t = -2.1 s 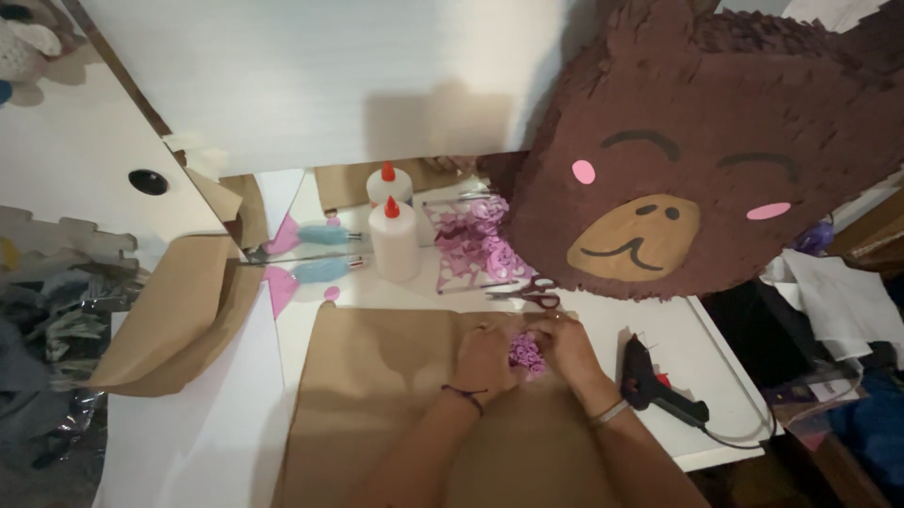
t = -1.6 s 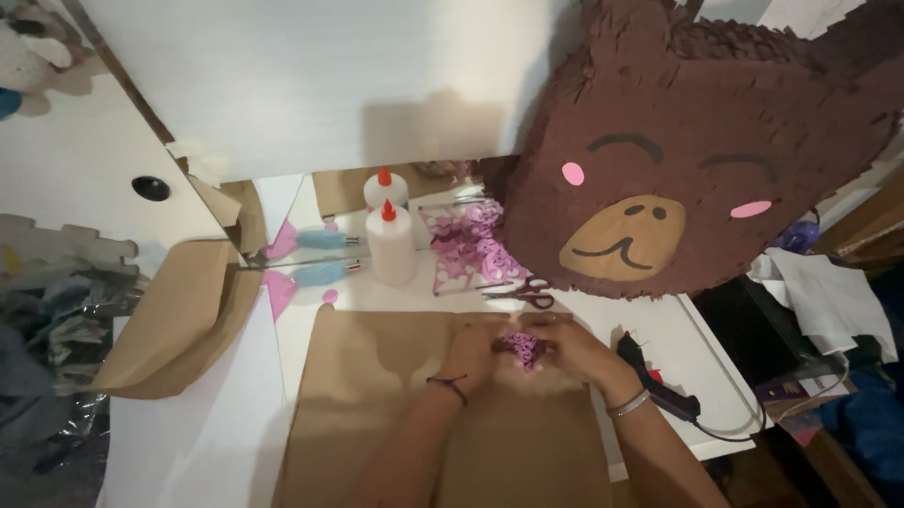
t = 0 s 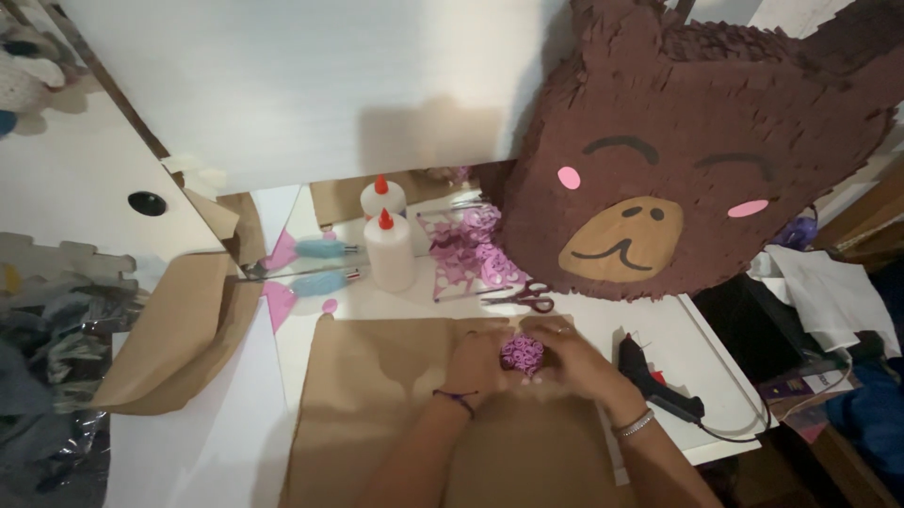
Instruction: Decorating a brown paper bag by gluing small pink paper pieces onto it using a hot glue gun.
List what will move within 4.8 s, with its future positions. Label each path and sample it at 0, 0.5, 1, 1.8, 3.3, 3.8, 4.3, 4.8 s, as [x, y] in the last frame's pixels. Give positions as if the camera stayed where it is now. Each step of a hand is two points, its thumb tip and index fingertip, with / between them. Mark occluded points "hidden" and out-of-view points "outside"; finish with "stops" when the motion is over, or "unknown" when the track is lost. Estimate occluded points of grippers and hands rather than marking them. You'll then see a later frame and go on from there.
pink paper flower cluster: [523, 353] [522, 354] [524, 355] [509, 362] [509, 362] [509, 362] [504, 361] [498, 360]
dark red scissors: [524, 298] [524, 298] [524, 298] [524, 298] [546, 323] [492, 361] stops
left hand: [527, 377]/[520, 336] [523, 372]/[513, 322] [523, 378]/[514, 328] [488, 322]/[486, 318] [492, 344]/[493, 319] [465, 321]/[464, 304] [452, 311]/[456, 314] [454, 313]/[457, 314]
right hand: [527, 385]/[518, 330] [528, 392]/[525, 321] [532, 380]/[522, 331] [556, 367]/[545, 357] [551, 321]/[555, 311] [505, 320]/[501, 317] [473, 315]/[475, 316] [484, 340]/[486, 331]

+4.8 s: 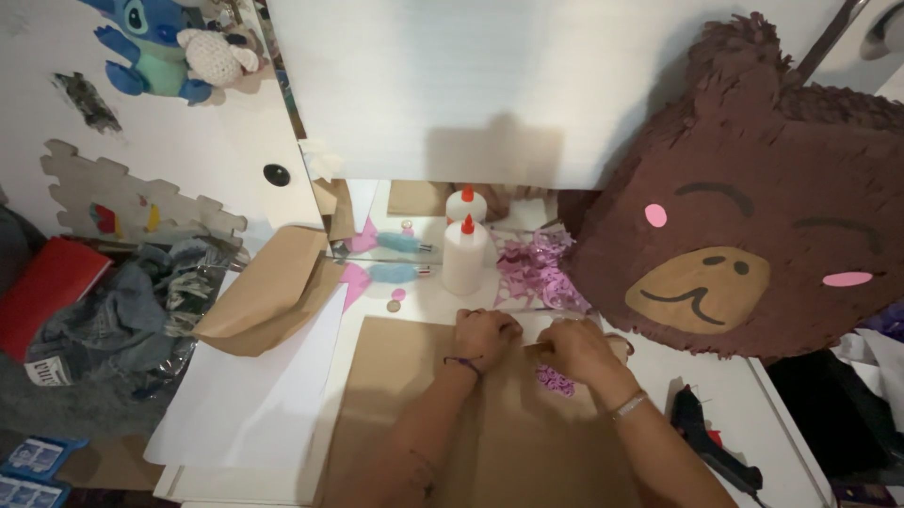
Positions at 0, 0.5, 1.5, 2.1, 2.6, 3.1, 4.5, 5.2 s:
pink paper flower cluster: [554, 380] [558, 381] [595, 389] [836, 338] [725, 361] [603, 360] hidden [602, 365]
large brown paper bag: [483, 419] [479, 421] [452, 416] [430, 403] [451, 409] [427, 398] [497, 353] [449, 461]
torn brown paper piece: hidden hidden [597, 397] [791, 335] [686, 356] [576, 364] [573, 406] [573, 406]
left hand: [515, 327]/[517, 329] [517, 327]/[516, 328] [531, 447]/[511, 380] [536, 456]/[512, 382] [394, 378]/[351, 355] [355, 349]/[349, 344] [356, 367]/[407, 340] [425, 418]/[430, 424]
right hand: [542, 358]/[545, 350] [568, 381]/[563, 360] [597, 379]/[583, 359] [802, 360]/[819, 342] [708, 388]/[731, 363] [620, 369]/[647, 359] [552, 320]/[546, 258] [457, 427]/[455, 343]

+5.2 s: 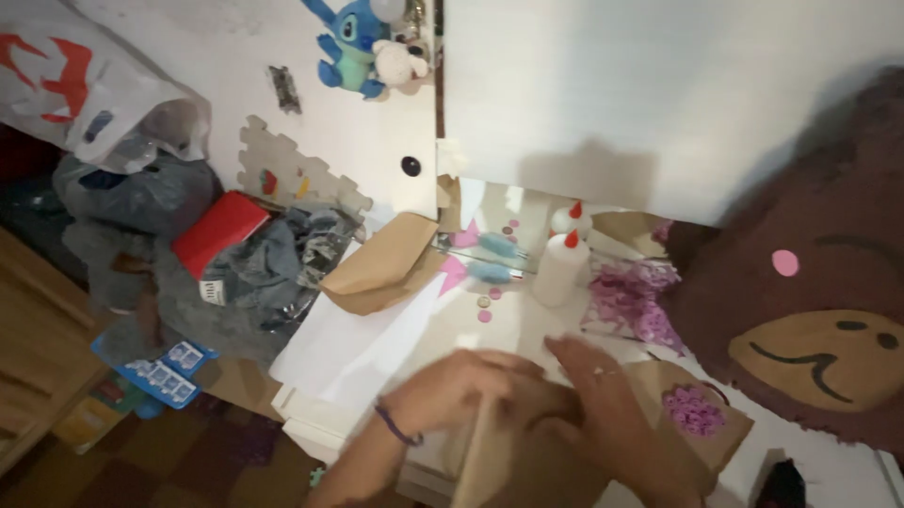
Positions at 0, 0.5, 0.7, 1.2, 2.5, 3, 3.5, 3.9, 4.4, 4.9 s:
pink paper flower cluster: [694, 409] [694, 409] [694, 409] [694, 409] [630, 427] [643, 429] [698, 411] [705, 394] [671, 398] [655, 415]
large brown paper bag: [523, 452] [486, 444] [460, 432] [406, 368] [393, 367] stops
torn brown paper piece: [688, 413] [688, 413] [688, 413] [670, 402] [625, 437] [630, 430] [684, 398] [686, 367] [654, 376] [649, 376]
dark red scissors: [710, 391] [710, 391] [710, 391] [710, 391] [712, 407] [718, 421] [773, 418] [761, 409] [731, 402] [718, 413]
left hand: [515, 400]/[519, 407] [463, 403]/[473, 401] [424, 364]/[437, 367] [384, 331]/[353, 290] [628, 399]/[618, 390] [629, 376]/[631, 375] [612, 357]/[601, 359] [655, 363]/[652, 350] [628, 373]/[623, 370] [649, 390]/[600, 379]
right hand: [537, 421]/[551, 344] [547, 437]/[536, 444] [541, 429]/[551, 449] [650, 477]/[650, 438] [701, 417]/[713, 423] [672, 445]/[708, 417] [716, 438]/[758, 426] [721, 412]/[744, 401] [694, 418]/[729, 414] [675, 434]/[718, 420]

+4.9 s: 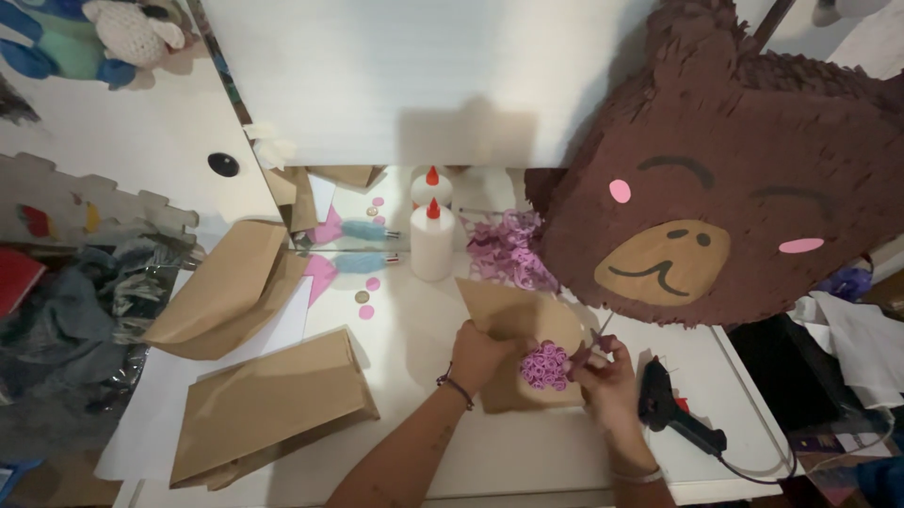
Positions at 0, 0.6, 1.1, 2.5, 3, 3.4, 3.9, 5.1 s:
pink paper flower cluster: [545, 367] [545, 366] [544, 391] [554, 399] [552, 397] [553, 400] [548, 397] [553, 403]
torn brown paper piece: [525, 349] [529, 349] [529, 384] [531, 379] [528, 378] [531, 378] [525, 383] [521, 384]
dark red scissors: [596, 344] [594, 341] [593, 364] stops
left hand: [536, 342]/[492, 346] [536, 345]/[503, 356] [529, 356]/[498, 340] [555, 421]/[537, 393] [557, 408]/[535, 401] [554, 414]/[538, 402] [554, 426]/[528, 403] [569, 440]/[567, 378]
right hand: [567, 370]/[598, 345] [562, 364]/[595, 349] [572, 379]/[608, 359] [582, 435]/[581, 405] [566, 426]/[553, 386] [578, 434]/[564, 408] [556, 429]/[537, 379] [562, 423]/[559, 374]

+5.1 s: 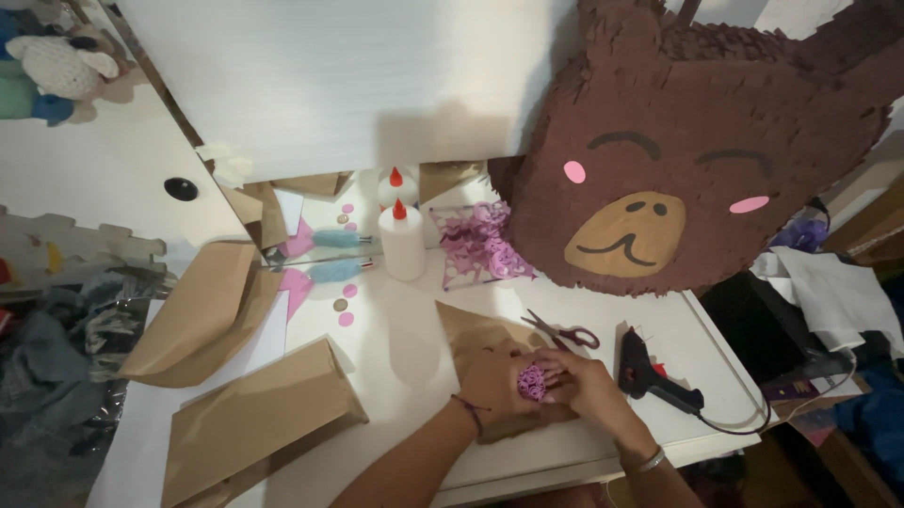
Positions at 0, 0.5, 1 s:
pink paper flower cluster: [534, 381] [532, 380] [523, 351]
torn brown paper piece: [501, 367] [511, 360] [504, 335]
left hand: [550, 414]/[544, 356] [542, 405]/[534, 368] [537, 377]/[525, 332]
right hand: [544, 400]/[536, 352] [568, 347]/[561, 338] [572, 354]/[581, 350]

